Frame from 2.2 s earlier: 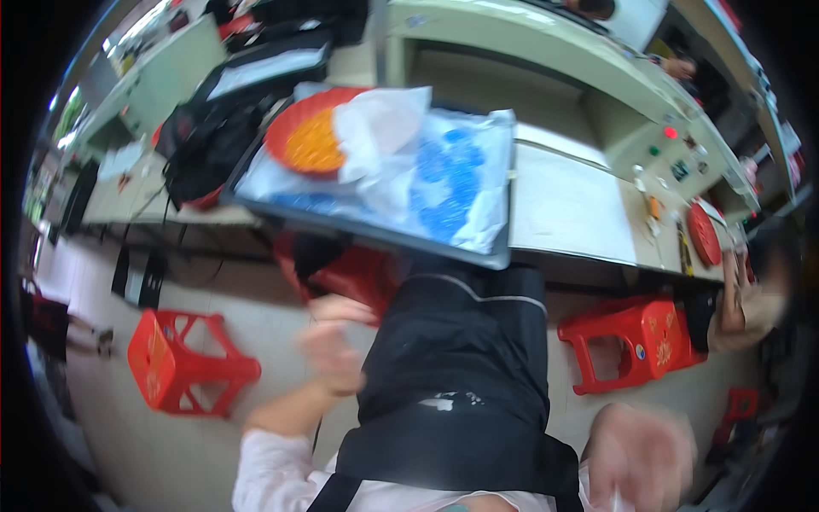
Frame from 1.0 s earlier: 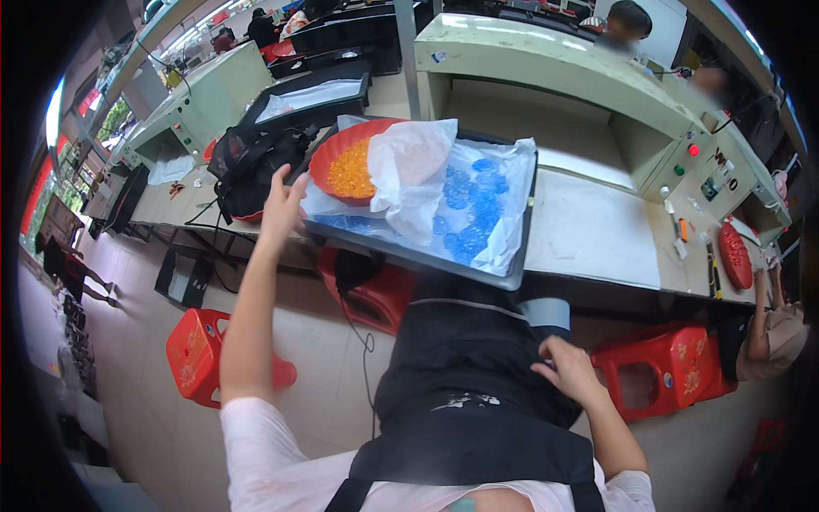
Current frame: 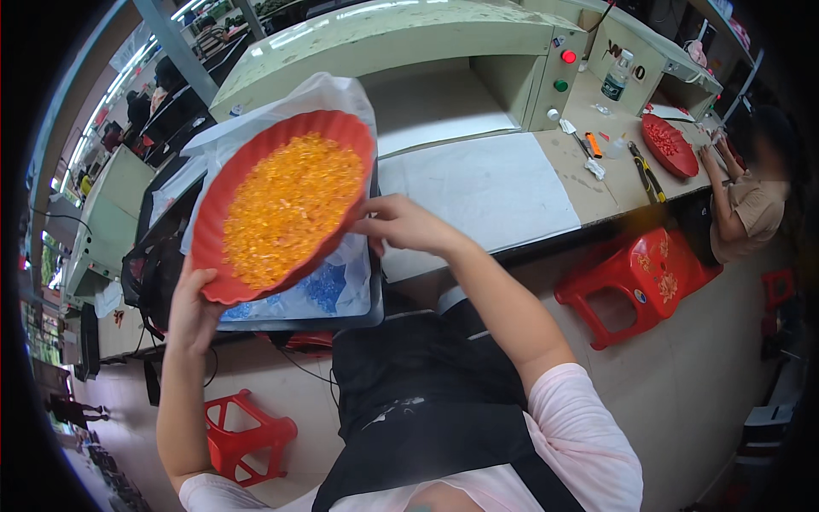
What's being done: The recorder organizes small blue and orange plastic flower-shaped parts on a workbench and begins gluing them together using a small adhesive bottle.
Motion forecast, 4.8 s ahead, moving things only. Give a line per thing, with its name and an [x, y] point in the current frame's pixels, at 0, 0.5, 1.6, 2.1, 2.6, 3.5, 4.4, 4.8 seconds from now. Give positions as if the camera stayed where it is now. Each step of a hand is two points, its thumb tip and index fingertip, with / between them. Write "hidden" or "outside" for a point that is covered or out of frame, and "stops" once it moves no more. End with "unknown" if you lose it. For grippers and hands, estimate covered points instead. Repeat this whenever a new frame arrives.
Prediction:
red bowl of orange parts: [284, 205] [265, 273] [292, 246] stops
white tissue sheet: [301, 109] [250, 167] stops
left hand: [210, 270]/[211, 234] [229, 320]/[213, 297] [362, 116]/[355, 105] [344, 125]/[340, 112] [361, 134]/[346, 117] [365, 133]/[351, 119] unknown
right hand: [356, 228]/[355, 234] [425, 102]/[425, 89] [429, 143]/[419, 119] [384, 150]/[374, 136] [437, 174]/[417, 145] [400, 200]/[386, 178] [401, 206]/[394, 201] [444, 265]/[411, 238]

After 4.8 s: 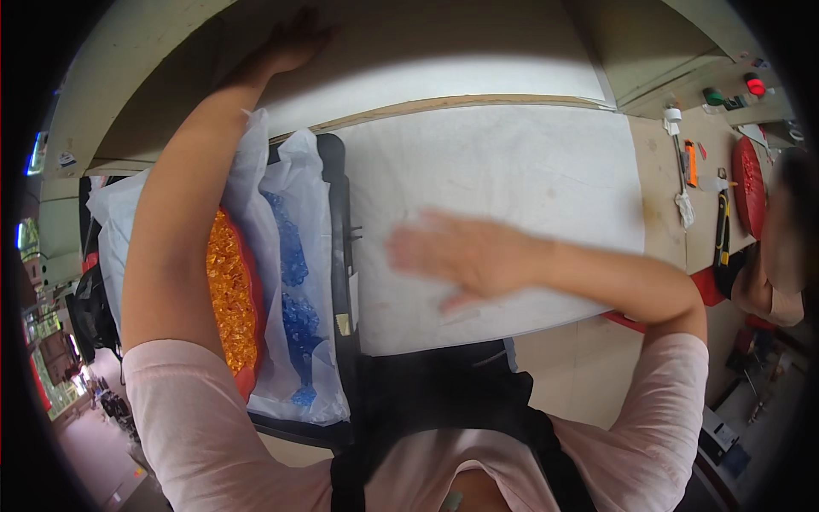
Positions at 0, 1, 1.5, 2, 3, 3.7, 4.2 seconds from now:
red bowl of orange parts: [230, 297] [230, 297] [204, 273] [569, 205] [526, 230] stops
black plastic tray: [262, 288] [262, 288] [262, 288] [262, 288] [262, 288] [232, 265] [246, 315]
white tissue sheet: [125, 218] [125, 218] [128, 276] [205, 273] [138, 463] [191, 407] [228, 456]
left hand: [325, 32]/[317, 4] [127, 271]/[96, 223] [188, 340]/[163, 302] [186, 336]/[184, 318] [120, 478]/[116, 478] [143, 315]/[137, 321] [152, 385]/[154, 387]
right hand: [450, 317]/[402, 272] [368, 344]/[333, 300] [278, 235]/[271, 179] [653, 285]/[663, 231] [348, 273]/[388, 151] [341, 277]/[367, 194] [392, 325]/[398, 232]

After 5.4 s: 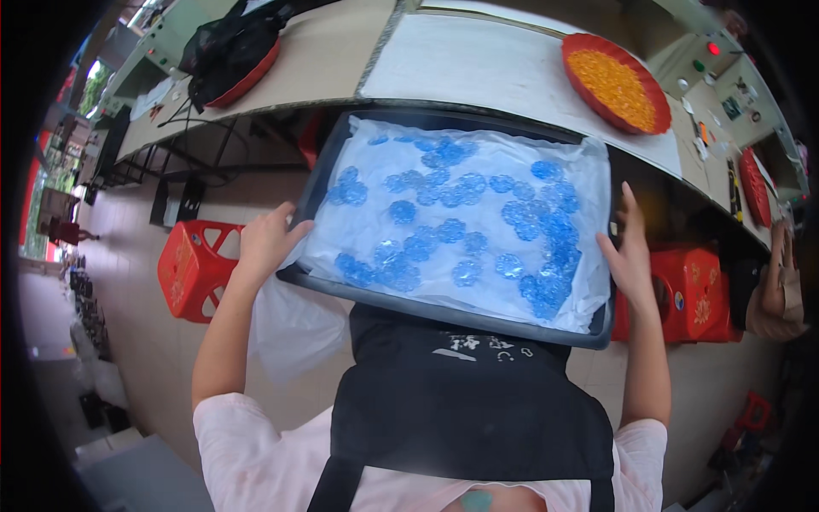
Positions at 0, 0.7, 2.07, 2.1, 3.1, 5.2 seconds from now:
white tissue sheet: [294, 326] [264, 257] [247, 238] [246, 238] [233, 164] outside
white tissue sheet: [453, 220] [456, 203] [461, 220] [462, 213] [450, 83] [460, 13]
bunch of blue plastic flowers: [454, 224] [443, 195] [462, 197] [463, 196] hidden [499, 37]
left hand: [305, 223]/[290, 215] [313, 170]/[309, 169] [343, 224]/[362, 186] [348, 231]/[366, 194] [277, 49]/[297, 35] outside
right hand: [603, 236]/[624, 189] [593, 203]/[592, 198] [577, 255]/[569, 208] [575, 251]/[569, 200] [600, 113]/[583, 107] [529, 85]/[522, 66]

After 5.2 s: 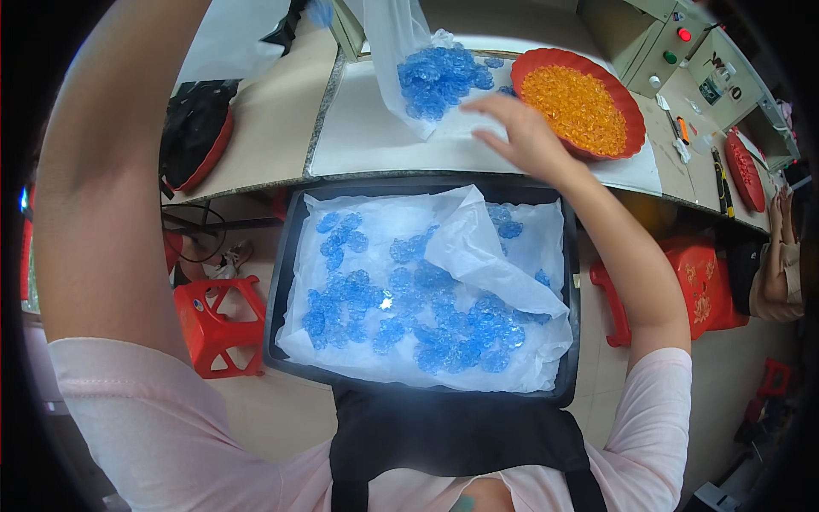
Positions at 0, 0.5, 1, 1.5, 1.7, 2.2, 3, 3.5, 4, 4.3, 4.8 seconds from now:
white tissue sheet: [230, 38] [288, 57] [292, 79] [317, 75] [308, 83] [316, 60] [320, 39] [250, 70] [169, 128] [168, 175] [173, 215]
white tissue sheet: [399, 58] [406, 60] [411, 38] [429, 44] [407, 45] [421, 39] [433, 50] [321, 70] [211, 119] [221, 142] [211, 154]
bunch of blue plastic flowers: [442, 79] [449, 84] [457, 79] [470, 81] [454, 80] [469, 72] [474, 83] [474, 83] [462, 86] [477, 82] [471, 77]
right hand: [479, 132]/[469, 111] outside outside outside outside outside outside unknown

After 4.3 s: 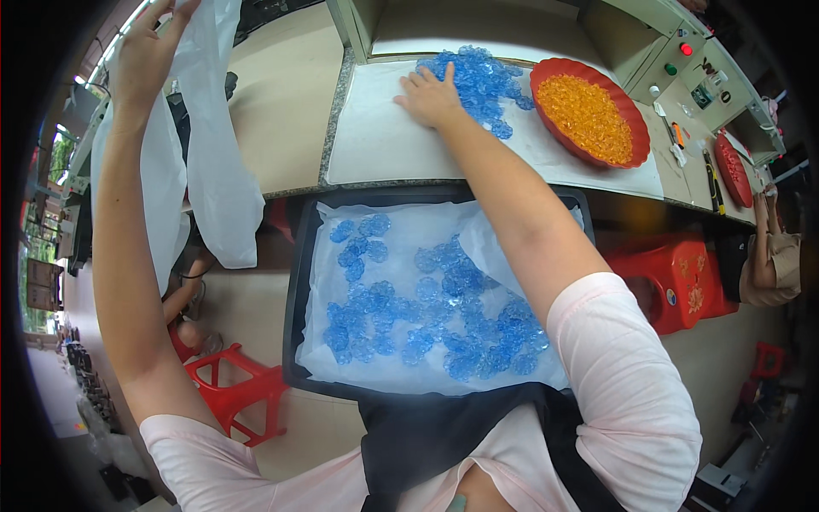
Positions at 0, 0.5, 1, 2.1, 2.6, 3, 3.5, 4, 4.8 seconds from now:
white tissue sheet: [160, 192] [168, 238] [188, 225] [205, 237] [276, 216] [152, 280] [213, 319] [200, 325] [227, 348]
white tissue sheet: [218, 154] [208, 167] [233, 163] [262, 150] [331, 134] [266, 202] [313, 345] [286, 377] [305, 397]
white tissue sheet: [435, 297] [435, 297] [435, 297] [435, 297] [435, 297] [435, 297] [445, 295] [435, 286] [436, 270]
bunch of blue plastic flowers: [476, 87] [472, 83] [474, 90] [443, 106] stops
bunch of blue plastic flowers: [433, 308] [433, 308] [433, 308] [433, 308] [433, 308] [433, 308] [433, 308] [425, 297] [405, 279]
left hand: [181, 9]/outside [167, 66]/[159, 58] [208, 32]/[208, 11] outside outside [211, 212]/[209, 206] [309, 361]/[316, 349] [316, 359]/[309, 336] [351, 378]/[330, 354]
right hand: [393, 99]/[402, 77] [463, 129]/[481, 91] [464, 92]/[483, 64] [349, 30]/[349, 3] [346, 59]/[345, 34] [507, 311]/[497, 220] [578, 387]/[561, 361] [561, 290]/[566, 283] [528, 256]/[530, 211]

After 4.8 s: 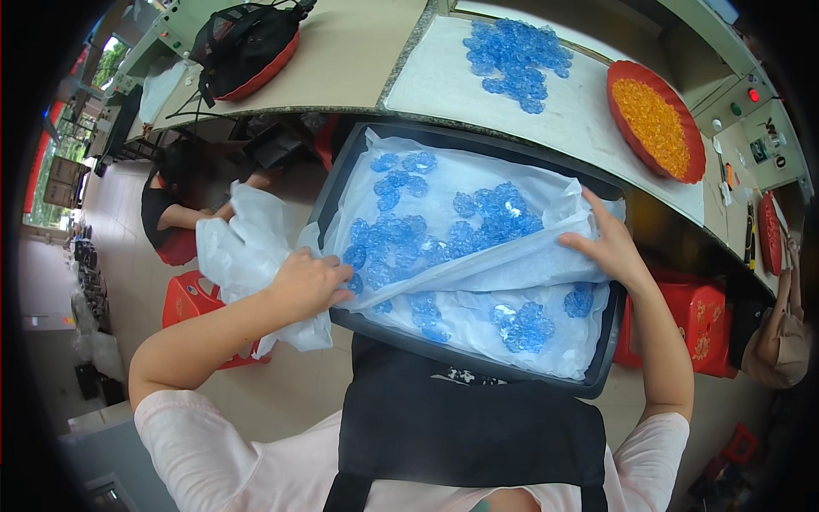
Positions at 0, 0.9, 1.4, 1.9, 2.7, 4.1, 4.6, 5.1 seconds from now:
white tissue sheet: [237, 250] [298, 132] [297, 132] [287, 154] hidden hidden hidden outside
white tissue sheet: [301, 320] [329, 228] [328, 231] [306, 258] outside hidden hidden [402, 51]
white tissue sheet: [467, 230] [460, 242] [460, 243] [463, 251] outside hidden hidden hidden
bunch of blue plastic flowers: [435, 230] [461, 236] [462, 240] [483, 261] outside [520, 38] [522, 51] [625, 88]
left hand: [355, 312]/[340, 282] [409, 173]/[412, 166] [406, 186]/[423, 168] [382, 201]/[384, 184] outside unknown
right hand: [566, 234]/[577, 193] [572, 308]/[549, 293] [575, 315]/[552, 297] [567, 306]/[561, 290] [557, 55]/[554, 44] [499, 69]/[524, 41] [505, 71]/[522, 39] unknown

